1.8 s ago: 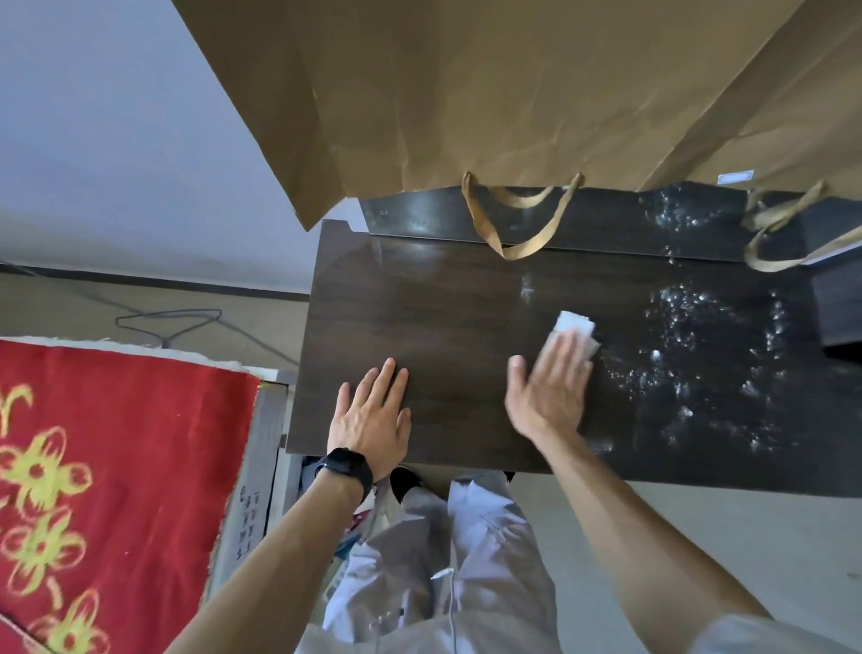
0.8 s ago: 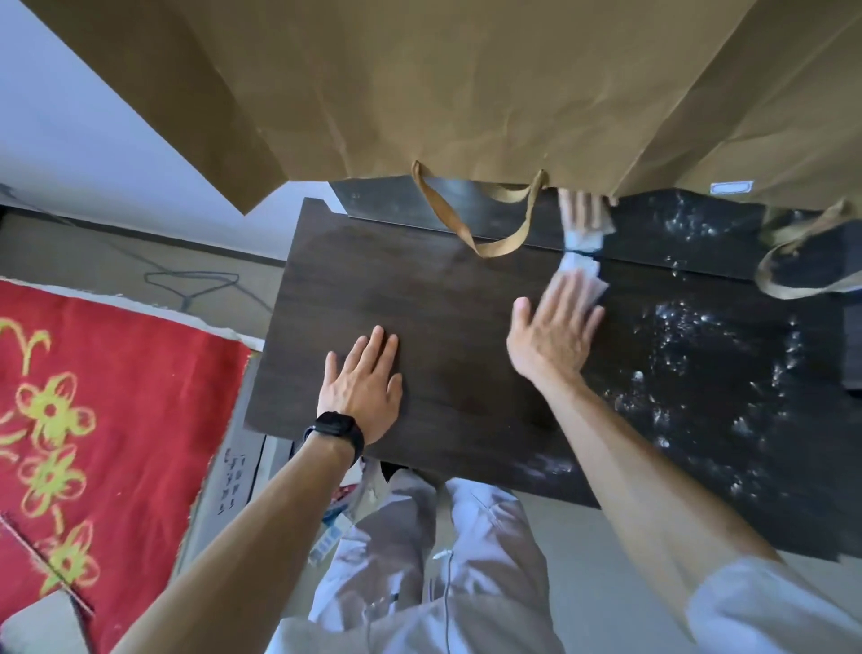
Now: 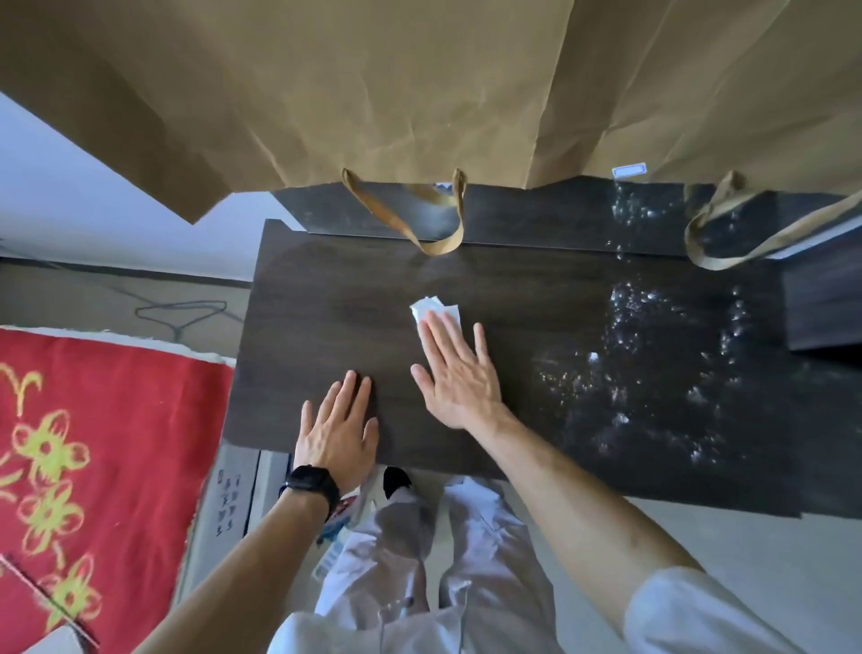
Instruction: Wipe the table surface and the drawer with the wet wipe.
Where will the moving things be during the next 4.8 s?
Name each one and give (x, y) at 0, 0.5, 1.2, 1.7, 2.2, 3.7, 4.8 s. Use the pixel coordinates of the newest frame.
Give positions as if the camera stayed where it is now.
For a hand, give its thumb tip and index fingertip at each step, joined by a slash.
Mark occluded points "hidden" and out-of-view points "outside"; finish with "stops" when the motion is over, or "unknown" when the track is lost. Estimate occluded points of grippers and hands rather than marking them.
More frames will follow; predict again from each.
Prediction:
white wet wipe: (435, 316) (300, 354) (478, 407) (573, 427) (645, 436) (555, 289) (651, 335)
left hand: (371, 414)/(362, 376) (237, 461)/(228, 420) (310, 470)/(320, 423) (319, 470)/(319, 423) (420, 462)/(420, 414) (484, 375)/(481, 333) (395, 379)/(383, 341)
right hand: (420, 367)/(432, 323) (285, 406)/(297, 361) (427, 432)/(476, 409) (522, 444)/(571, 428) (598, 464)/(641, 436) (533, 333)/(550, 294) (601, 353)/(643, 336)

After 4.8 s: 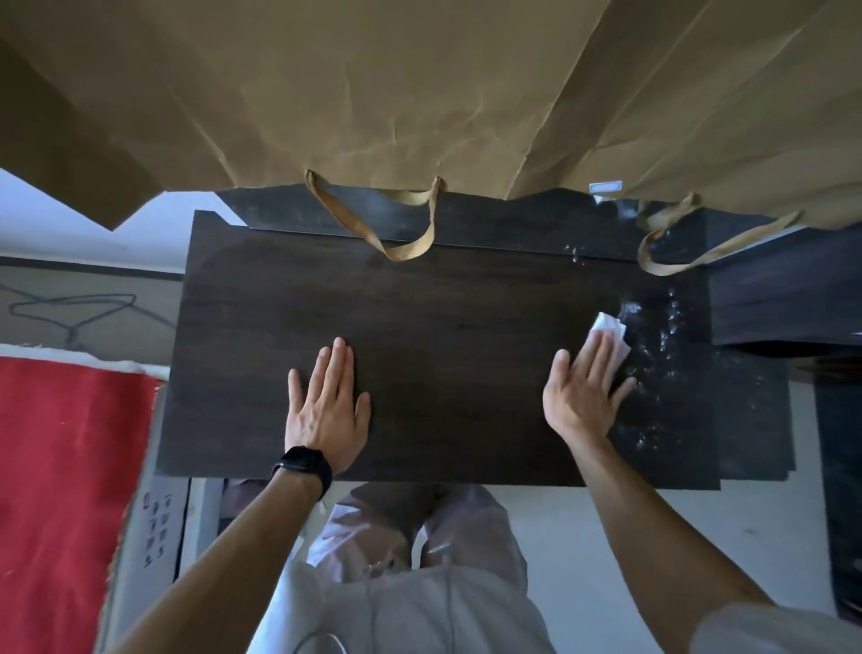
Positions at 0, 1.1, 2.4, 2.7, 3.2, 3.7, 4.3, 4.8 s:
white wet wipe: (607, 336) (575, 267) (716, 268) (715, 267) (670, 368) (664, 327) (634, 371) (613, 409)
left hand: (363, 391)/(346, 350) (458, 384)/(453, 344) (552, 387)/(535, 347) (548, 385)/(533, 346) (544, 392)/(533, 351) (539, 396)/(534, 352) (541, 401)/(531, 357) (534, 412)/(525, 367)
right hand: (564, 354)/(599, 335) (549, 295)/(567, 260) (666, 288)/(708, 280) (666, 282)/(717, 273) (681, 374)/(714, 367) (657, 324)/(708, 323) (627, 371)/(665, 358) (601, 415)/(636, 391)

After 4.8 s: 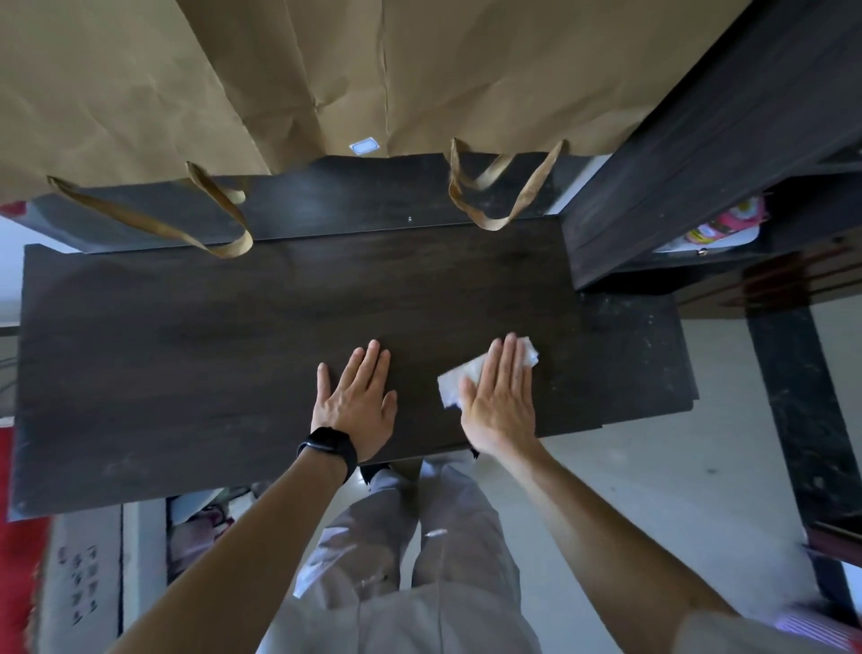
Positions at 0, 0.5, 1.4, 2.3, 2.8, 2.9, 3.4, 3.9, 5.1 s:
white wet wipe: (482, 371) (476, 396) (466, 367) (612, 362) (610, 422) (537, 413) (594, 432) (608, 412) (194, 409)
left hand: (392, 386)/(382, 345) (362, 441)/(357, 396) (394, 444)/(381, 400) (459, 431)/(445, 387) (396, 450)/(399, 407) (380, 456)/(379, 411) (353, 460)/(343, 415) (360, 458)/(344, 411) (141, 537)/(95, 506)
right hand: (468, 379)/(503, 350) (470, 410)/(484, 369) (444, 421)/(451, 375) (555, 353)/(596, 340) (552, 413)/(596, 407) (480, 429)/(519, 403) (535, 424)/(578, 418) (555, 397)/(597, 391) (179, 479)/(176, 423)

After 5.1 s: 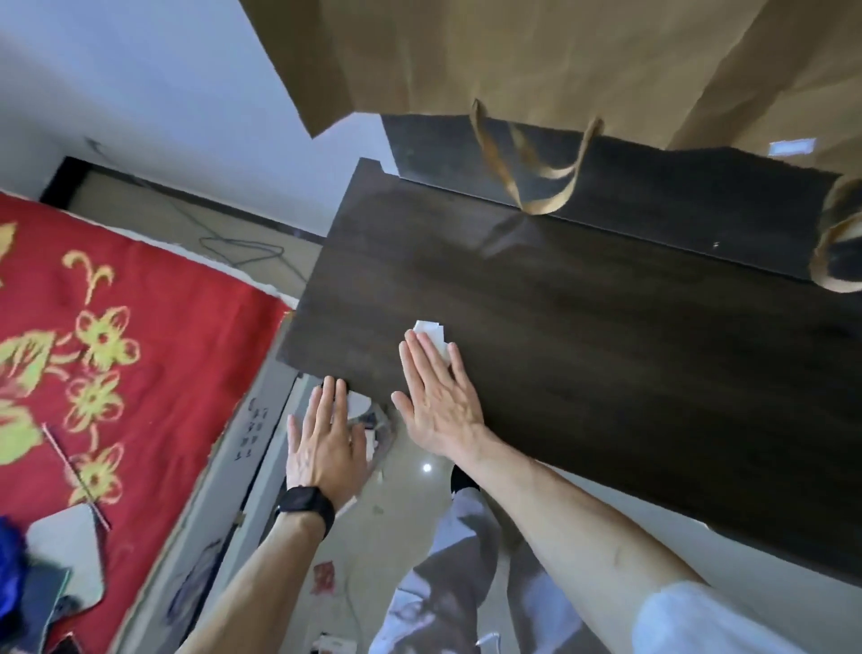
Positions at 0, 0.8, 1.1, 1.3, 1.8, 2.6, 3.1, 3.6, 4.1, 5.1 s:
white wet wipe: (431, 337) (274, 344) (412, 355) (558, 405) outside (859, 546) (838, 474) (861, 549) (805, 426) (796, 430)
left hand: (355, 422)/(334, 380) (270, 400)/(252, 360) (330, 423)/(321, 378) (400, 452)/(403, 400) (639, 519)/(653, 475) (854, 554)/(825, 488) (813, 550)/(776, 487) outside outside outside
right hand: (399, 391)/(412, 342) (296, 392)/(265, 362) (397, 413)/(398, 365) (517, 459)/(537, 409) (807, 553)/outside outside/(861, 525) outside/(857, 455) outside/(832, 533) (778, 480)/(810, 438) (795, 465)/(794, 444)

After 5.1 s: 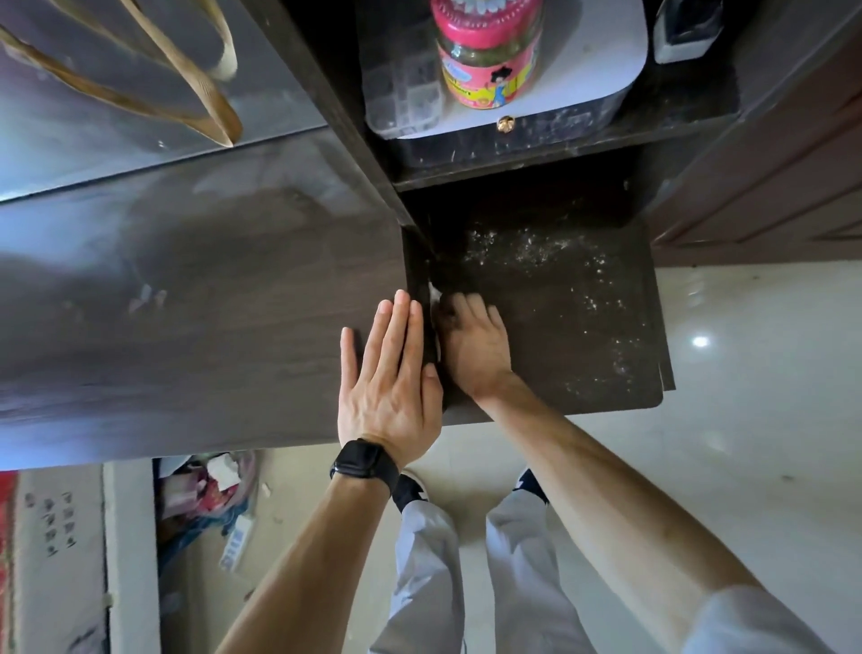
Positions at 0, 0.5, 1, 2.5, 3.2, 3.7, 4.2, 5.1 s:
white wet wipe: (435, 295) (433, 263) (439, 343) (442, 378) (440, 299) (442, 271) (444, 244) (459, 292)
right hand: (446, 332)/(442, 310) (434, 286)/(428, 266) (433, 324)/(429, 317) (450, 382)/(444, 373) (446, 324)/(444, 299) (444, 260)/(454, 251) (445, 266)/(441, 258) (458, 327)/(473, 285)

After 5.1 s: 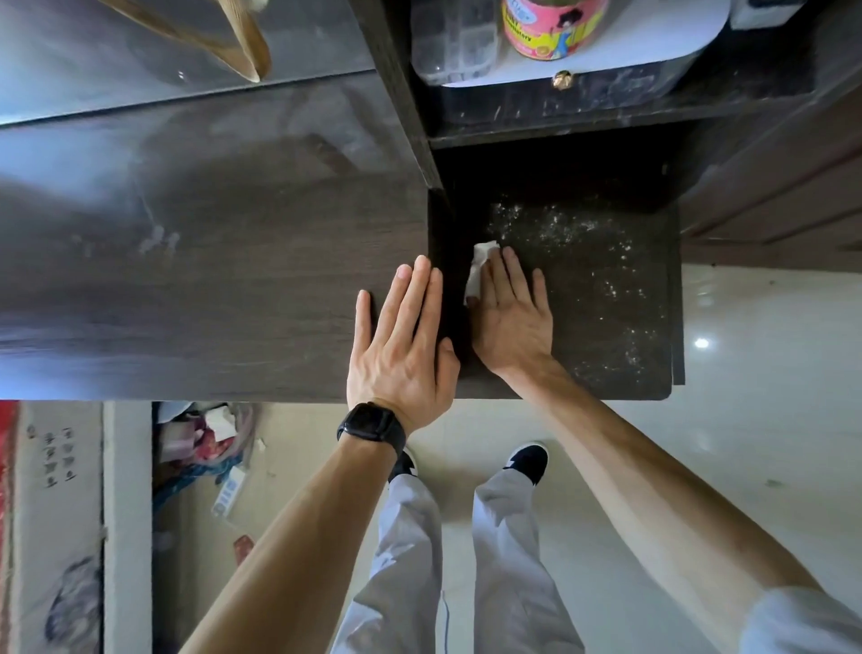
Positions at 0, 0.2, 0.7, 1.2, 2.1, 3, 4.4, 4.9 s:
white wet wipe: (480, 266) (481, 249) (518, 174) (622, 280) (503, 258) (625, 392) (520, 320) (633, 412)
right hand: (476, 301)/(495, 260) (459, 311)/(473, 258) (482, 225)/(509, 180) (553, 291)/(618, 280) (473, 310)/(498, 263) (600, 437)/(622, 392) (497, 371)/(512, 328) (613, 420)/(656, 398)

